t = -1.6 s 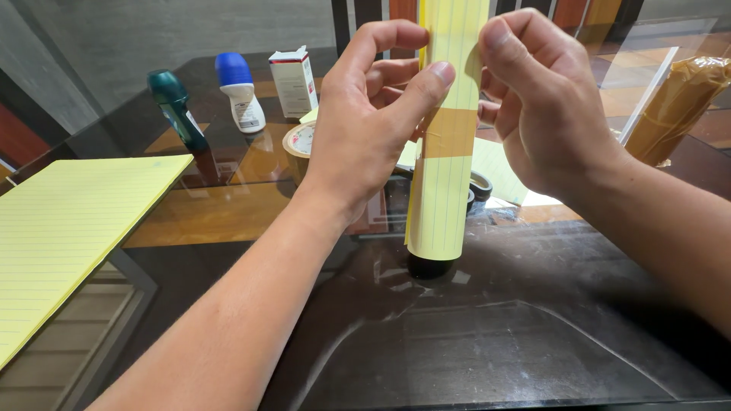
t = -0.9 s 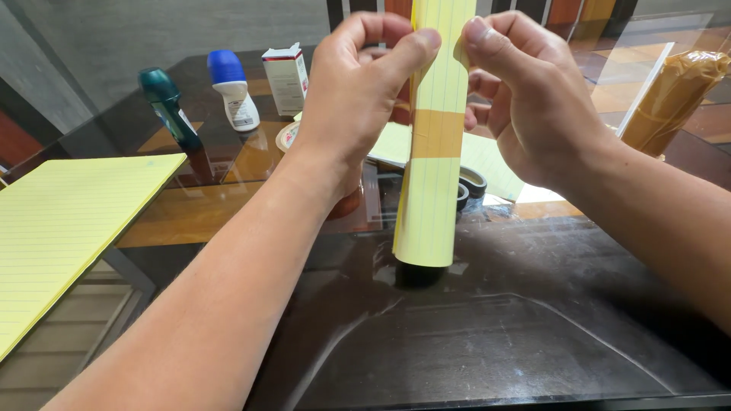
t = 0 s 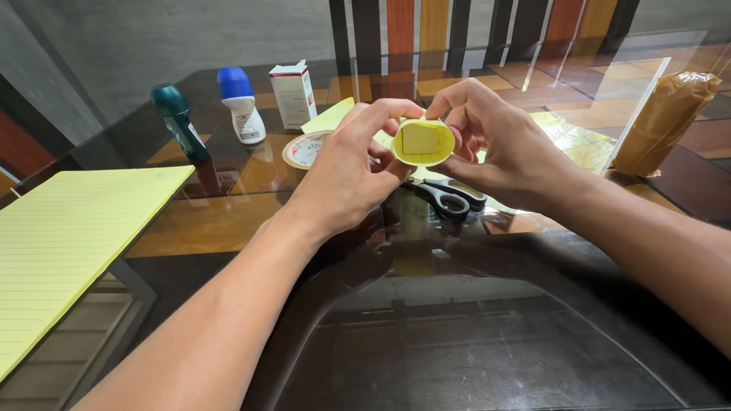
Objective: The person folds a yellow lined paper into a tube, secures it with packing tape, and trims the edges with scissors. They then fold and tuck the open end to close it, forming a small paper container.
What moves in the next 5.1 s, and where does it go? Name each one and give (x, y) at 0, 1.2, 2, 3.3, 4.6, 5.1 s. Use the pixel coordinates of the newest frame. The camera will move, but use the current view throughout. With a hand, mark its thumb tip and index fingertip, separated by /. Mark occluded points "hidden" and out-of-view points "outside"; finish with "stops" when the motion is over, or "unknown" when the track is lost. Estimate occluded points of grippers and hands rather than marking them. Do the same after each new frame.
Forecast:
yellow lined paper tube with brown tape: (423, 142) (425, 135) (425, 119) (422, 123) (420, 122) (423, 113)
left hand: (414, 165)/(420, 113) (405, 127)/(416, 108) (407, 132)/(408, 92) (404, 127)/(408, 101) (409, 119)/(414, 99) (406, 113)/(414, 92)
right hand: (433, 163)/(437, 120) (448, 128)/(435, 112) (444, 142)/(431, 96) (447, 123)/(440, 101) (444, 117)/(440, 104) (451, 112)/(437, 88)

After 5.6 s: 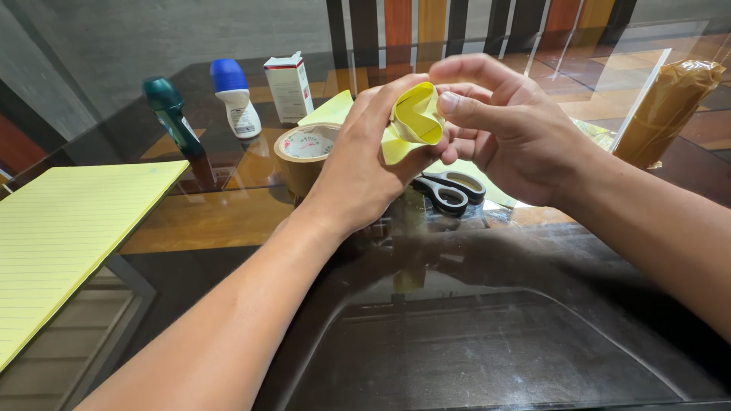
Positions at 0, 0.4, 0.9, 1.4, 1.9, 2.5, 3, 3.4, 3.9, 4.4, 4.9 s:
yellow lined paper tube with brown tape: (413, 121) (409, 116) (408, 120) (421, 129) (427, 134) (426, 134) (429, 139) (418, 131) (413, 87) (407, 91) (415, 81)
left hand: (438, 155)/(426, 79) (407, 143)/(407, 79) (399, 147)/(402, 88) (402, 156)/(422, 101) (405, 158)/(430, 104) (408, 159)/(430, 103) (413, 161)/(433, 109) (399, 158)/(410, 99) (418, 115)/(397, 56) (417, 105)/(400, 58) (411, 121)/(394, 56)
right hand: (450, 100)/(432, 78) (421, 124)/(422, 86) (458, 117)/(438, 73) (452, 139)/(439, 112) (450, 135)/(445, 133) (460, 138)/(451, 140) (465, 139)/(458, 140) (467, 136)/(457, 139) (427, 127)/(433, 84) (427, 130)/(430, 88) (481, 73)/(438, 75)

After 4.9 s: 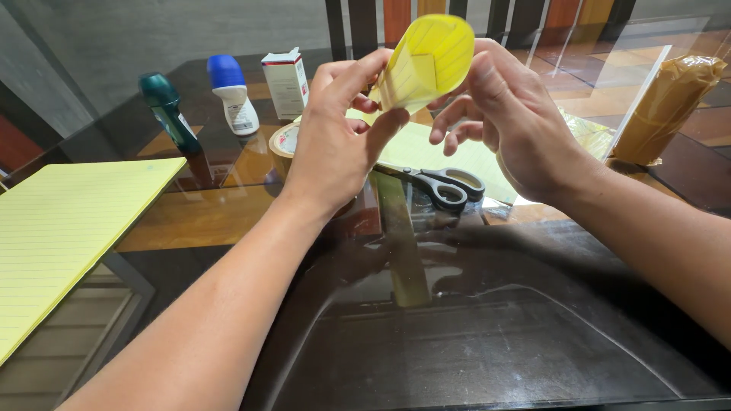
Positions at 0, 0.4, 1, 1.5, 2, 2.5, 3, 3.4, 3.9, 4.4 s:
yellow lined paper tube with brown tape: (413, 75) (417, 89) (416, 95) (423, 98) (418, 100) (421, 104) (420, 98) (411, 92) (432, 81) (417, 96)
left hand: (410, 116)/(393, 50) (407, 127)/(399, 67) (382, 90)/(411, 75) (403, 98)/(415, 77) (403, 97)/(418, 83) (409, 98)/(415, 101) (409, 97)/(420, 73) (379, 99)/(406, 66) (423, 130)/(410, 62) (412, 136)/(405, 79)
right hand: (481, 66)/(437, 70) (489, 57)/(434, 77) (448, 101)/(426, 82) (456, 101)/(434, 83) (453, 103)/(432, 91) (450, 98)/(438, 93) (456, 90)/(432, 82) (440, 122)/(425, 76) (436, 122)/(427, 74) (416, 144)/(427, 55)

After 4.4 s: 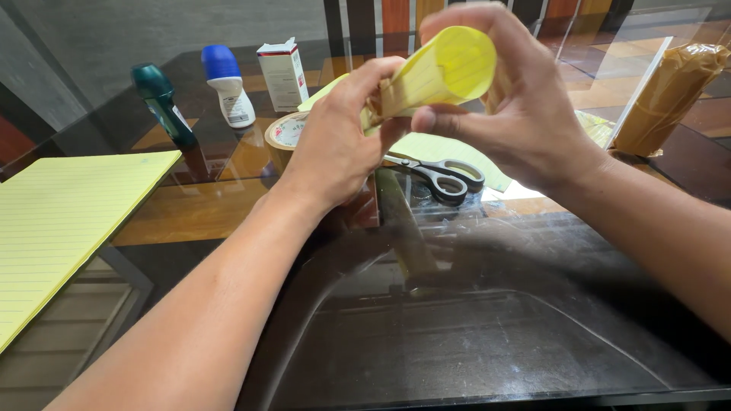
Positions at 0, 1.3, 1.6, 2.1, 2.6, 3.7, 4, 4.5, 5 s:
yellow lined paper tube with brown tape: (418, 82) (358, 54) (294, 110) (273, 96) (300, 115) (300, 117) (298, 117) (300, 113) (303, 109)
black-handled scissors: (435, 175) (430, 171) (440, 152) (426, 128) (429, 131) (424, 134) (423, 132) (424, 129) (424, 123)
left hand: (413, 125)/(406, 66) (354, 84)/(339, 36) (325, 75)/(323, 81) (325, 49)/(322, 81) (361, 72)/(361, 101) (365, 73)/(363, 110) (366, 71)/(364, 107) (370, 69)/(367, 106) (376, 68)/(372, 105)
right hand: (417, 131)/(428, 38) (449, 179)/(460, 172) (460, 155)/(464, 161) (434, 155)/(428, 168) (422, 166)/(440, 179) (415, 165)/(435, 187) (417, 161)/(438, 188) (419, 154)/(433, 178) (421, 153)/(427, 171)

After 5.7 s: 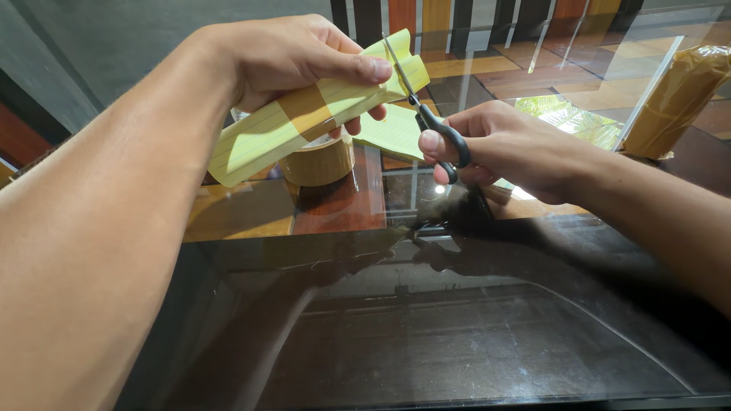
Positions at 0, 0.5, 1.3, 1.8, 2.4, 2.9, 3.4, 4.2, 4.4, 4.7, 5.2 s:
yellow lined paper tube with brown tape: (313, 111) (312, 110) (313, 106) (316, 106) (317, 112) (317, 121) (304, 120) (337, 91) (323, 106) (313, 134) (311, 134)
black-handled scissors: (427, 118) (425, 117) (426, 115) (428, 112) (426, 115) (426, 110) (438, 114) (442, 146) (450, 108) (440, 114) (439, 123)
left hand: (386, 76)/(378, 110) (393, 85)/(379, 114) (397, 87)/(385, 101) (398, 90)/(387, 100) (402, 99)/(384, 115) (404, 104)/(385, 122) (389, 94)/(386, 110) (405, 16)/(405, 31) (404, 54)/(388, 68) (392, 120)/(372, 132) (391, 128)/(371, 132)
right hand: (422, 145)/(434, 168) (424, 140)/(437, 178) (420, 146)/(433, 166) (421, 142)/(435, 162) (416, 142)/(433, 166) (415, 137)/(436, 160) (432, 152)/(463, 152) (456, 167)/(475, 149) (438, 143)/(462, 141) (440, 141)/(452, 160) (436, 158)/(460, 171)

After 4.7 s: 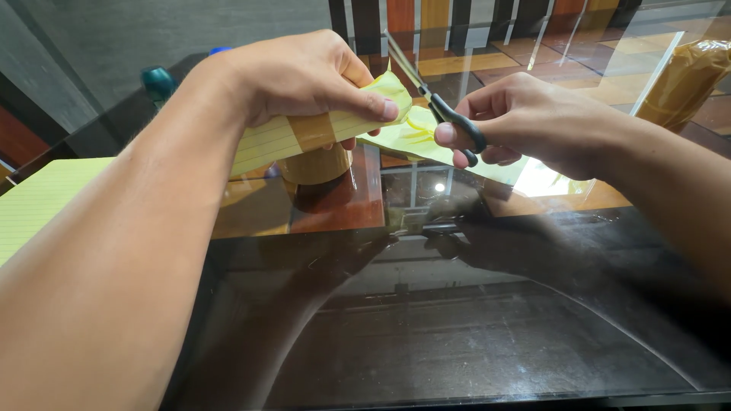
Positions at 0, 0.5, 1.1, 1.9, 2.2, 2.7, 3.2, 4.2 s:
yellow lined paper tube with brown tape: (313, 130) (310, 130) (311, 130) (383, 35) (426, 110) (407, 121) (413, 129) (421, 51)
black-handled scissors: (441, 110) (439, 119) (440, 122) (439, 163) (466, 169) (444, 156) (444, 151) (441, 136)
left hand: (393, 116)/(372, 128) (392, 124)/(371, 129) (389, 125)/(368, 127) (450, 72)/(412, 20) (470, 160)/(449, 61) (440, 163)/(425, 71) (441, 166)/(428, 91) (457, 89)/(441, 4)
right hand: (441, 137)/(453, 157) (437, 155)/(460, 168) (433, 153)/(459, 165) (472, 169)/(477, 169) (450, 165)/(452, 142) (451, 160)/(454, 148) (451, 147)/(450, 137) (476, 39)/(475, 21)

